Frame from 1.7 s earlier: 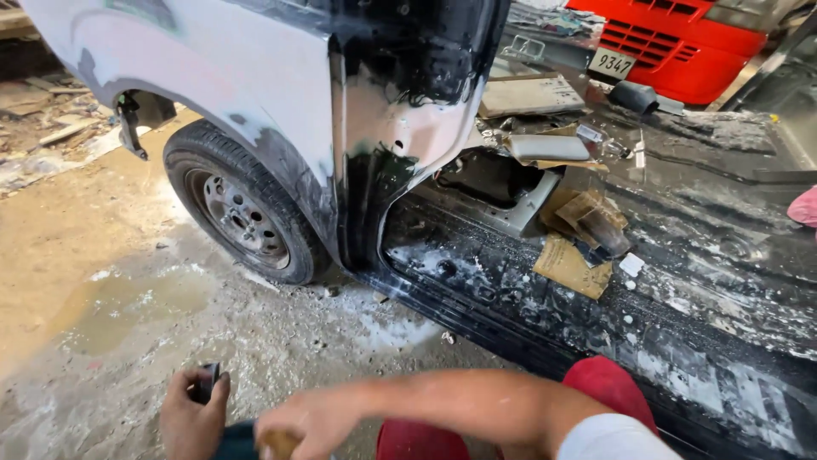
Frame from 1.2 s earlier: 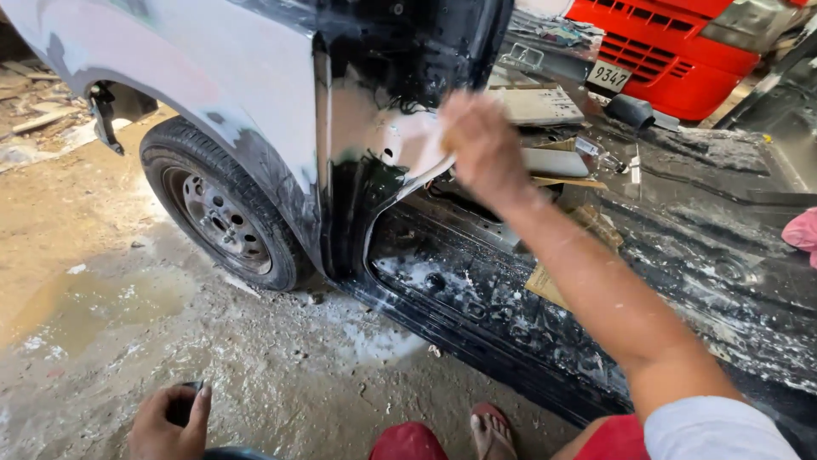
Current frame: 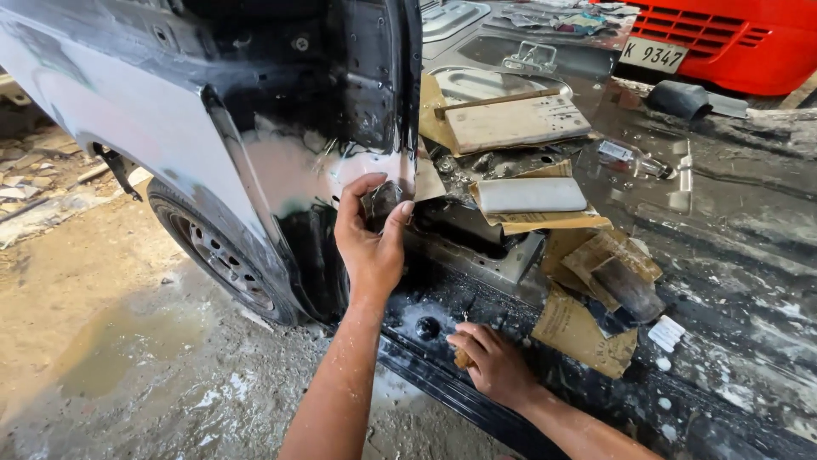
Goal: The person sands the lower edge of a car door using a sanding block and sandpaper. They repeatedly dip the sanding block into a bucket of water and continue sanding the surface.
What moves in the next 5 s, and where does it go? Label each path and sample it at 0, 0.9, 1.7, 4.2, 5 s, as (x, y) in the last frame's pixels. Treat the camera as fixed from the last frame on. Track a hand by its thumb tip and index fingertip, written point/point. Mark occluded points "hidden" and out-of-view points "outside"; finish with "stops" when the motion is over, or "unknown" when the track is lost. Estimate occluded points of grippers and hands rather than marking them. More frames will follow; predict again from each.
folded grey sandpaper: (383, 201) (386, 171) (392, 178) hidden (357, 199)
yellow-orange sponge: (462, 356) (458, 356) (459, 357) (442, 362) (449, 358)
left hand: (406, 200)/(385, 180) (396, 156)/(385, 159) (405, 155)/(398, 166) (412, 162)/(413, 160) (366, 182)/(362, 206)
right hand: (473, 358)/(450, 337) (472, 354)/(449, 334) (473, 354)/(450, 335) (451, 361)/(427, 343) (461, 356)/(437, 337)

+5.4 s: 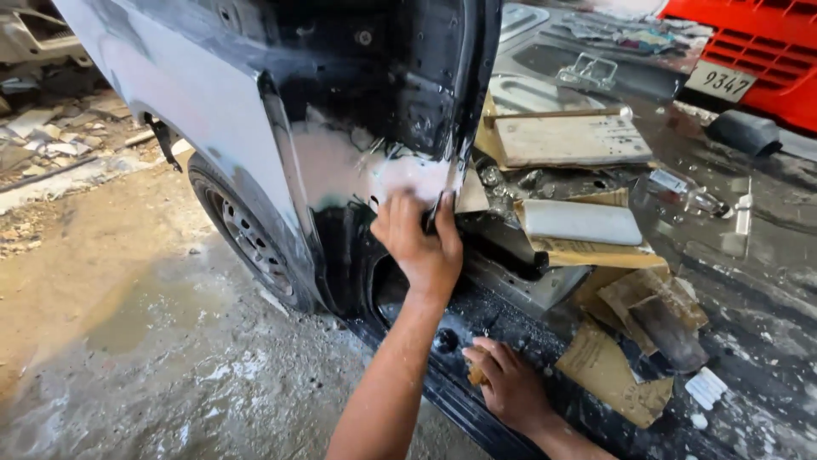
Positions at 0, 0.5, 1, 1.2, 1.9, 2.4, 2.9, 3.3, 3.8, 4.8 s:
folded grey sandpaper: (431, 215) (439, 177) (388, 336) (378, 359) (369, 383) (370, 385) (360, 375) (355, 390) (346, 401) (344, 394)
yellow-orange sponge: (476, 373) (477, 376) (434, 353) (419, 373) (413, 388) (418, 403) (448, 359) (396, 396) (407, 391) (313, 434)
left hand: (446, 195)/(433, 211) (460, 150)/(443, 177) (383, 310)/(392, 324) (370, 354)/(386, 346) (344, 368)/(355, 383) (365, 382)/(363, 371) (350, 378)/(347, 370) (369, 393)/(358, 381) (348, 383)/(351, 389) (316, 390)/(310, 422)
right hand: (489, 378)/(467, 351) (493, 380)/(468, 353) (404, 346)/(410, 326) (378, 358)/(392, 350) (384, 383)/(399, 382) (378, 390)/(397, 382) (422, 358)/(427, 344) (373, 399)/(378, 381) (380, 395)/(388, 361) (346, 403)/(357, 406)

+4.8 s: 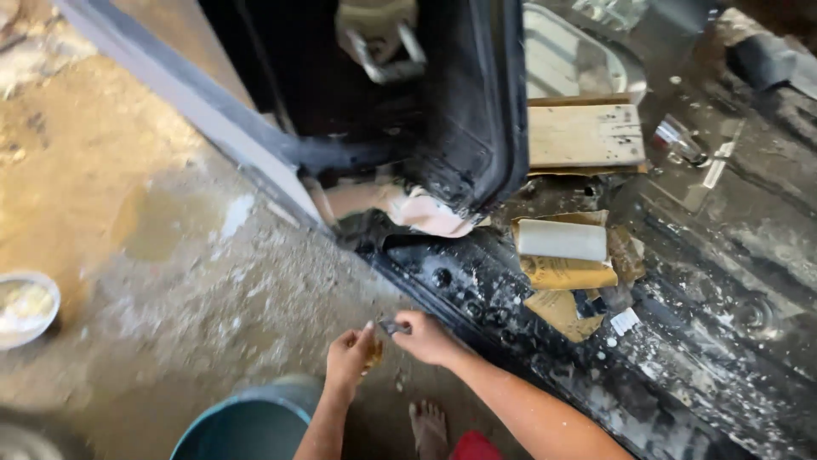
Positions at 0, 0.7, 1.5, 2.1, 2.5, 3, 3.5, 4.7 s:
folded grey sandpaper: (392, 327) hidden hidden outside outside (479, 367) hidden (506, 232)
yellow-orange sponge: (373, 356) hidden hidden hidden hidden (486, 418) hidden (409, 222)
blue water bucket: (245, 428) (264, 449) outside outside outside stops
left hand: (371, 326)/(369, 347) outside outside outside outside (470, 426)/(528, 424) (543, 214)/(552, 209) (403, 184)/(433, 201)
right hand: (394, 334)/(403, 336) (313, 383)/(316, 377) (403, 449)/(409, 444) outside outside (465, 366)/(470, 359) (548, 204)/(529, 192) (513, 231)/(518, 222)

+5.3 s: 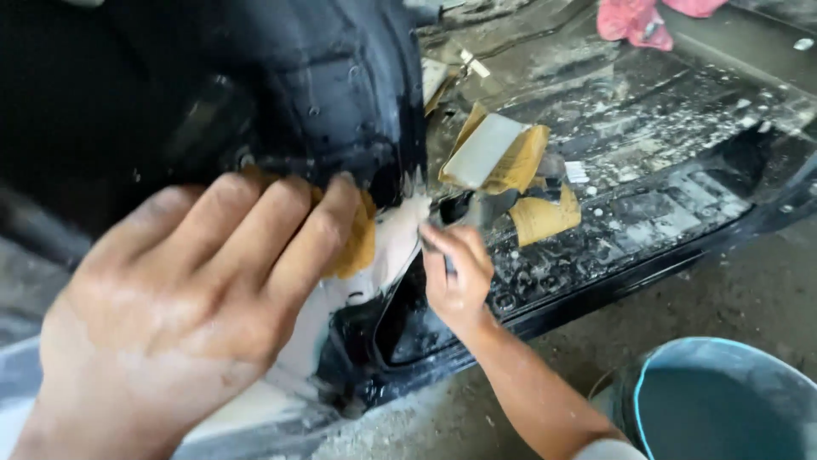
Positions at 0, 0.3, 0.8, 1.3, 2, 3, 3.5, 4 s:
folded grey sandpaper: (440, 253) (441, 254) (435, 248) (427, 244) (430, 232) (457, 255) (421, 232) (421, 242)
yellow-orange sponge: (350, 236) (349, 241) (345, 249) (334, 247) (335, 251) (341, 237) stops
left hand: (341, 199)/(329, 196) (354, 221)/(339, 193) (336, 217)/(326, 196) (320, 222)/(318, 186) (313, 211)/(318, 186) (322, 190)/(326, 176) unknown
right hand: (432, 239)/(428, 226) (435, 241)/(429, 230) (435, 245)/(423, 235) (431, 244)/(420, 234) (423, 220)/(427, 203) (433, 257)/(443, 237) (409, 218)/(415, 197) (417, 234)/(422, 209)

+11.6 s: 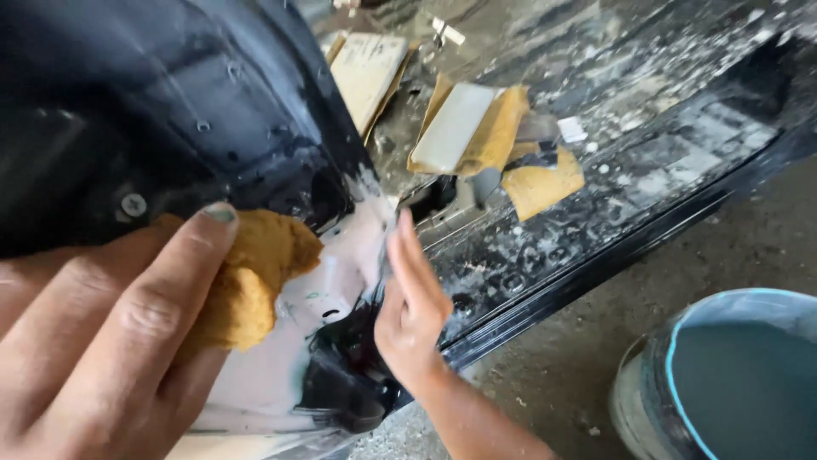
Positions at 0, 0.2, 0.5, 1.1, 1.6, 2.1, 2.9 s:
folded grey sandpaper: (394, 230) (377, 233) (442, 271) (442, 269) (377, 242) (382, 272) (375, 269)
yellow-orange sponge: hidden (247, 283) (233, 288) (227, 286) (227, 306) (224, 306) (188, 340)
right hand: (393, 263)/(403, 240) (388, 249)/(390, 217) (462, 267)/(446, 238) (443, 268)/(448, 235) (394, 244)/(378, 221) (376, 275)/(383, 271) (373, 289)/(371, 281)

